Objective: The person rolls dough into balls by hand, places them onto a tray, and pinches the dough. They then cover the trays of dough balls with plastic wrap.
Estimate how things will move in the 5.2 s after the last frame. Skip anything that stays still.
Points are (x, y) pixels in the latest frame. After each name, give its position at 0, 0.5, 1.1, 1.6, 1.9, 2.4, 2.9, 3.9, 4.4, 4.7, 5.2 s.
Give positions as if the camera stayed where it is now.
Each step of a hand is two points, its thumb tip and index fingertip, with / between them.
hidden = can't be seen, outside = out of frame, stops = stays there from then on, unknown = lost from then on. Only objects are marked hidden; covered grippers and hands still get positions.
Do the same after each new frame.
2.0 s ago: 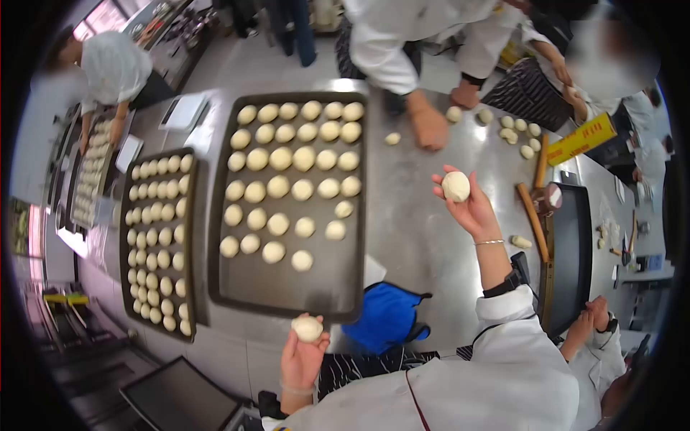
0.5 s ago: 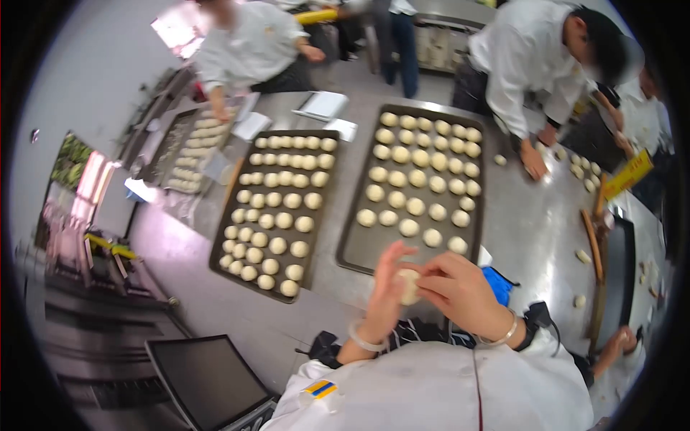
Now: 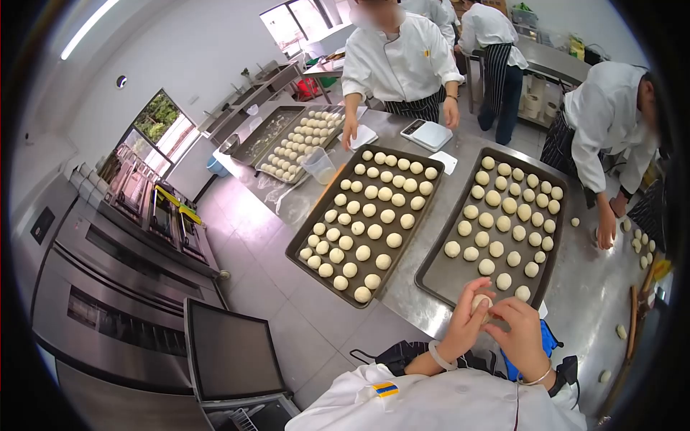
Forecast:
pinched dough ball: (481, 305) (479, 315) (478, 318) (479, 318) (484, 312) (490, 309) (488, 302) (449, 272) (434, 262) (437, 266) (439, 266)
left hand: (486, 300)/(487, 279) (473, 296)/(493, 295) (478, 299)/(500, 292) (485, 297)/(499, 291) (486, 299)/(499, 290) (486, 298)/(497, 278) (492, 297)/(503, 282) (455, 277)/(461, 261) (443, 277)/(450, 263) (447, 274)/(454, 260) (449, 299)/(452, 287)
right hand: (489, 322)/(493, 313) (493, 324)/(494, 317) (495, 324)/(498, 316) (491, 324)/(493, 306) (495, 319)/(497, 316) (502, 318)/(505, 312) (504, 319)/(511, 308) (520, 316)/(526, 305) (553, 330)/(553, 328) (596, 365)/(601, 364) (597, 374)/(602, 368)

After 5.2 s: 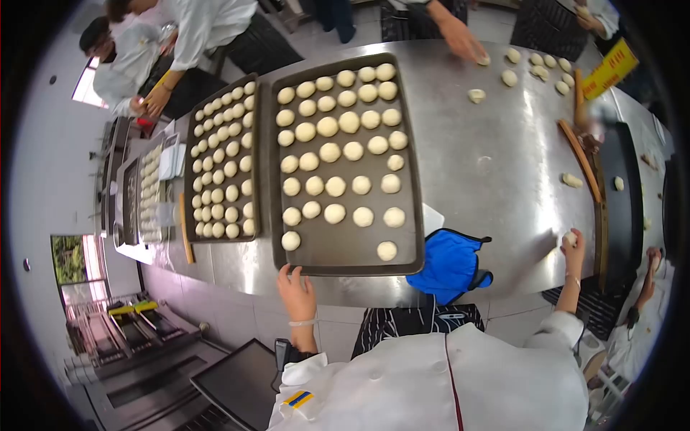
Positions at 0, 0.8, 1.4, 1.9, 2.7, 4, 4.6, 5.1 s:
round dough ball: (570, 238) (302, 259) (310, 237) stops
round dough ball: (509, 78) (509, 78) (509, 78) (509, 78) (508, 69) (338, 240) stops
left hand: (306, 279)/(300, 268) (282, 311)/(277, 303) (292, 299)/(287, 290) (329, 265)/(329, 254) (366, 296)/(364, 286) (313, 310)/(311, 300) stops
right hand: (562, 240)/(566, 230) (305, 260)/(293, 258) (311, 246)/(307, 239) (500, 165)/(502, 170) (503, 72)/(501, 60) (360, 227)/(350, 214) (369, 227)/(356, 210) (394, 220)/(381, 210)

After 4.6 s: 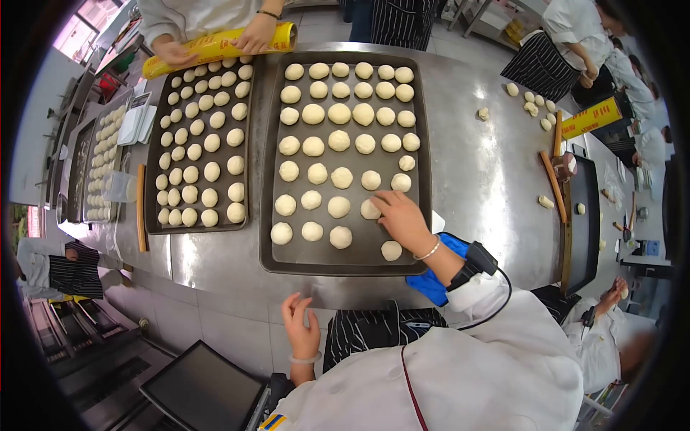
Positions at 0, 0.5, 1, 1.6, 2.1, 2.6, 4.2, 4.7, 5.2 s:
round dough ball: (512, 89) (512, 89) (512, 89) (507, 89) (509, 107) (447, 237) (404, 241) stops
round dough ball: (529, 96) (529, 96) (529, 96) (529, 96) (529, 96) (529, 96) (529, 96) (527, 96) (512, 124)
left hand: (309, 312)/(310, 301) (310, 313)/(312, 302) (337, 307)/(338, 296) (371, 340)/(368, 328) (375, 323)/(374, 313) (397, 256)/(401, 241) unknown
right hand: (384, 224)/(375, 205) (408, 219)/(398, 208) (458, 176)/(456, 171) (503, 95)/(507, 84) (515, 108)/(505, 102) (451, 243)/(440, 223) unknown

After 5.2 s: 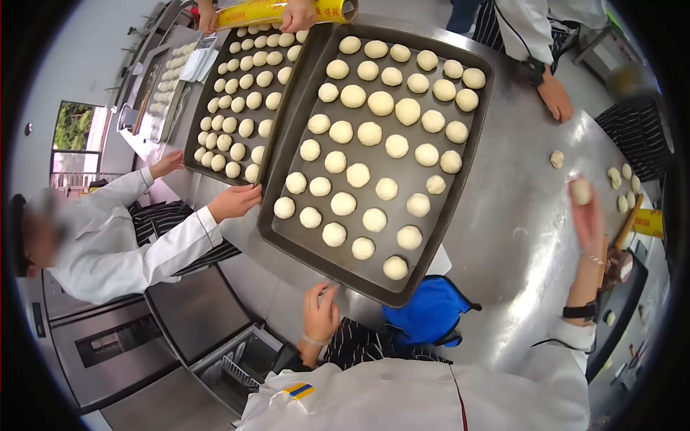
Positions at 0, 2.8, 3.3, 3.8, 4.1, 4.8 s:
round dough ball: (580, 192) (410, 176) stops
round dough ball: (613, 172) (613, 172) (613, 172) (613, 172) (622, 171) (644, 168)
creased dough ball: (631, 199) hidden hidden hidden hidden (639, 182)

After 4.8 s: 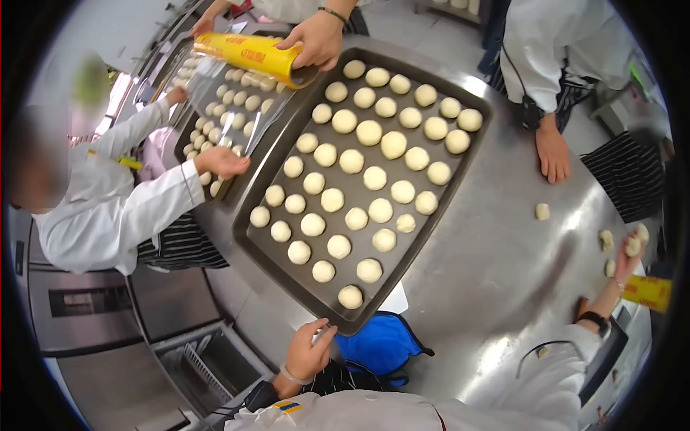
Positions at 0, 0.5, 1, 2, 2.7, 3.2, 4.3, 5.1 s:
round dough ball: (641, 232) (291, 280) (246, 255) (258, 249) (324, 190) (359, 191) (373, 180) (373, 180)
creased dough ball: (633, 247) (302, 292) (290, 204) (281, 278) (318, 296) (359, 324) outside outside
left hand: (326, 341)/(335, 328) (271, 279)/(291, 263) (228, 254)/(244, 238) (243, 258)/(245, 234) (320, 202)/(327, 180) (355, 202)/(360, 181) outside outside
right hand: (638, 242)/(636, 231) (285, 287)/(293, 261) (289, 210)/(297, 189) (289, 283)/(288, 259) (321, 309)/(330, 277) (362, 334)/(374, 306) outside unknown

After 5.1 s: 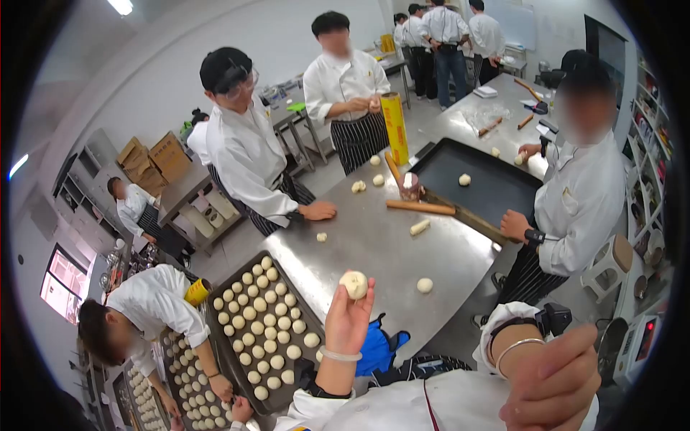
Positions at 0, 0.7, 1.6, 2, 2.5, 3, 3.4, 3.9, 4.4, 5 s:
creased dough ball: (353, 284) (314, 320) (315, 324) (307, 330) (313, 332) (311, 336) (318, 345) (272, 390) (275, 395) (274, 380)
left hand: (339, 287)/(350, 273) (321, 329)/(311, 299) (319, 327)/(305, 302) (314, 334)/(304, 308) (308, 328)/(317, 309) (303, 330)/(313, 312) (320, 340)/(327, 326) (284, 390)/(272, 384) (282, 400)/(270, 392) (294, 381)/(290, 377)
right hand: outside (336, 320)/(330, 310) (334, 327)/(332, 317) (329, 330)/(324, 323) (332, 332)/(327, 325) (328, 334)/(321, 331) (334, 339)/(327, 336) (326, 353)/(315, 343) (338, 356)/(334, 349) (417, 287)/(416, 277)

